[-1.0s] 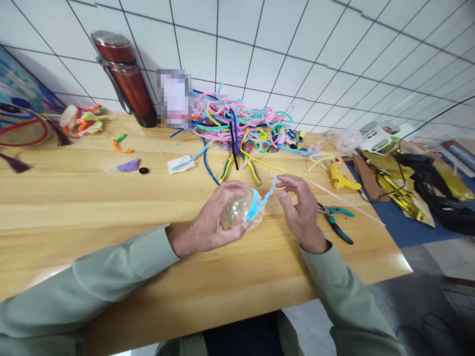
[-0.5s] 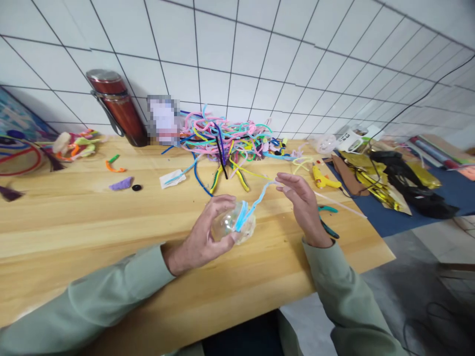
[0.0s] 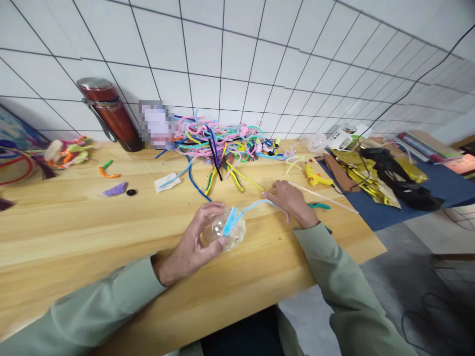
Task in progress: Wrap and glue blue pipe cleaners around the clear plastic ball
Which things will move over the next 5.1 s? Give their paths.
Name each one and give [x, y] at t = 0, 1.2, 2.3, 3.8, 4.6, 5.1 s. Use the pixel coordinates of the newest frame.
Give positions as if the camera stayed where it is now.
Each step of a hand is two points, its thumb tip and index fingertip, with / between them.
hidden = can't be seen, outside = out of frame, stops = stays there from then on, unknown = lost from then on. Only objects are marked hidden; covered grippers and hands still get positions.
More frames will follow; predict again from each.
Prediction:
light blue pipe cleaner: [244, 211] [237, 204] [239, 202] [237, 205] [241, 206] [241, 204]
left hand: [224, 238]/[224, 212] [225, 232]/[221, 209] [224, 235]/[228, 211] [224, 232]/[230, 211] [228, 236]/[231, 214] [230, 232]/[234, 213]
right hand: [265, 195]/[271, 190] [233, 208]/[235, 209] [235, 209]/[238, 212] [233, 215]/[235, 212] stops

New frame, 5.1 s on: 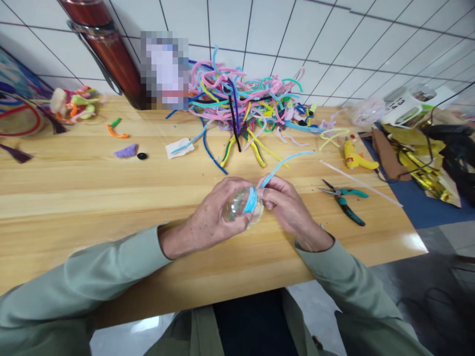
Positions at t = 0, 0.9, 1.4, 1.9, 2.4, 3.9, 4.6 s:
light blue pipe cleaner: [265, 182] [265, 181] [264, 181] [268, 177] [264, 176] [271, 178] [276, 177]

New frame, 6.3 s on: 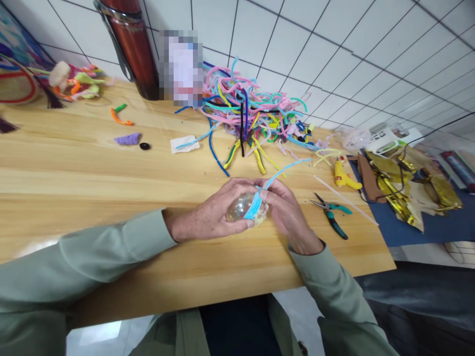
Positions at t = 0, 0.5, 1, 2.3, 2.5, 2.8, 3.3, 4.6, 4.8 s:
clear plastic ball: [247, 208] [248, 207] [250, 206] [245, 191] [240, 189] [244, 193] [240, 192] [247, 194] [250, 193]
light blue pipe cleaner: [269, 182] [269, 182] [272, 182] [260, 158] [257, 150] [273, 176] [268, 169] [275, 173] [273, 171]
left hand: [250, 223]/[265, 194] [249, 225]/[267, 193] [248, 226]/[266, 191] [248, 202]/[242, 173] [243, 199]/[238, 169] [244, 208]/[246, 177] [248, 210]/[249, 176] [244, 212]/[250, 174] [243, 211]/[249, 175]
right hand: [258, 192]/[259, 187] [258, 192]/[260, 187] [259, 191]/[262, 186] [261, 199]/[261, 182] [295, 199]/[296, 188] [279, 216]/[282, 194] [252, 196]/[257, 197] [249, 203]/[251, 194] [249, 202]/[253, 191]

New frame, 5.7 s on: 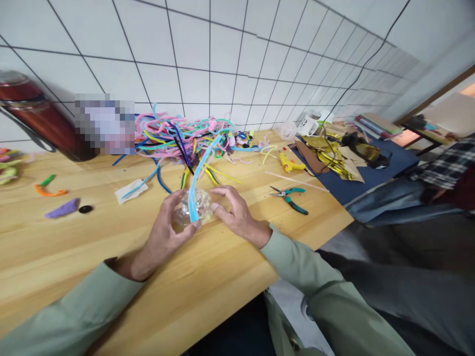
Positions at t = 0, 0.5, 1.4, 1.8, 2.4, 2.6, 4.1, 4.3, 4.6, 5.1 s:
light blue pipe cleaner: [197, 172] [194, 167] [193, 169] [185, 161] [215, 180] [224, 186] [240, 195] [244, 210] [242, 210] [240, 202]
yellow hot glue gun: [289, 162] [289, 162] [299, 151] [246, 190] [244, 176] [230, 177] [247, 202] [244, 202] [245, 201] [249, 200]
right hand: [212, 204]/[210, 193] [246, 184]/[241, 176] [292, 150]/[291, 150] [232, 200]/[238, 200] [232, 184]/[228, 188] [222, 184]/[216, 198] [234, 215]/[239, 214] [235, 215]/[237, 214] [235, 214]/[238, 215] [239, 214]/[238, 204]

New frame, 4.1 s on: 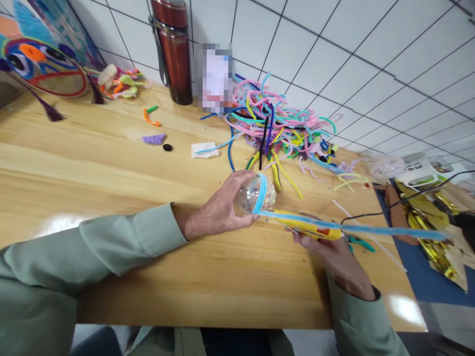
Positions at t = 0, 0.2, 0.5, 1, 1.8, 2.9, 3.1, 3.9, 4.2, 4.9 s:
light blue pipe cleaner: [327, 224] [326, 246] [326, 246] [328, 234] [328, 235] [325, 236] [325, 234] stops
right hand: [296, 236]/[295, 234] [296, 236]/[294, 234] [297, 235]/[293, 235] [297, 235]/[294, 220] [295, 233]/[292, 225] [295, 234]/[295, 231] stops

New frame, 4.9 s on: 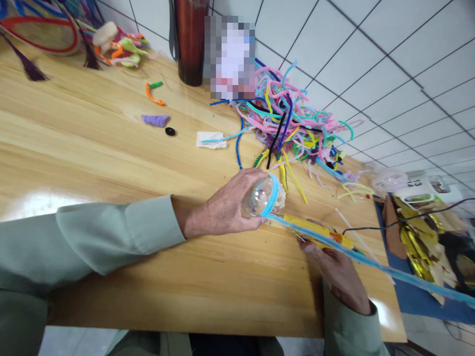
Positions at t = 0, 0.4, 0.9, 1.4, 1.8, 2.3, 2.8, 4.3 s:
clear plastic ball: [266, 198] [265, 196] [262, 196] [260, 196] [260, 196] [264, 198] [266, 204] [265, 209]
light blue pipe cleaner: [340, 248] [343, 246] [327, 228] [309, 211] [307, 211] [317, 211] [329, 213] [301, 187]
yellow hot glue gun: [317, 231] [318, 231] [409, 226] [380, 223] [367, 222] [396, 234] stops
left hand: [263, 218]/[276, 178] [262, 218]/[275, 177] [259, 212]/[269, 176] [259, 211]/[266, 175] [258, 211]/[265, 175] [259, 214]/[268, 178] [261, 221]/[274, 186] [264, 230]/[275, 190]
right hand: [301, 241]/[298, 238] [302, 241]/[302, 241] [378, 230]/[365, 224] unknown

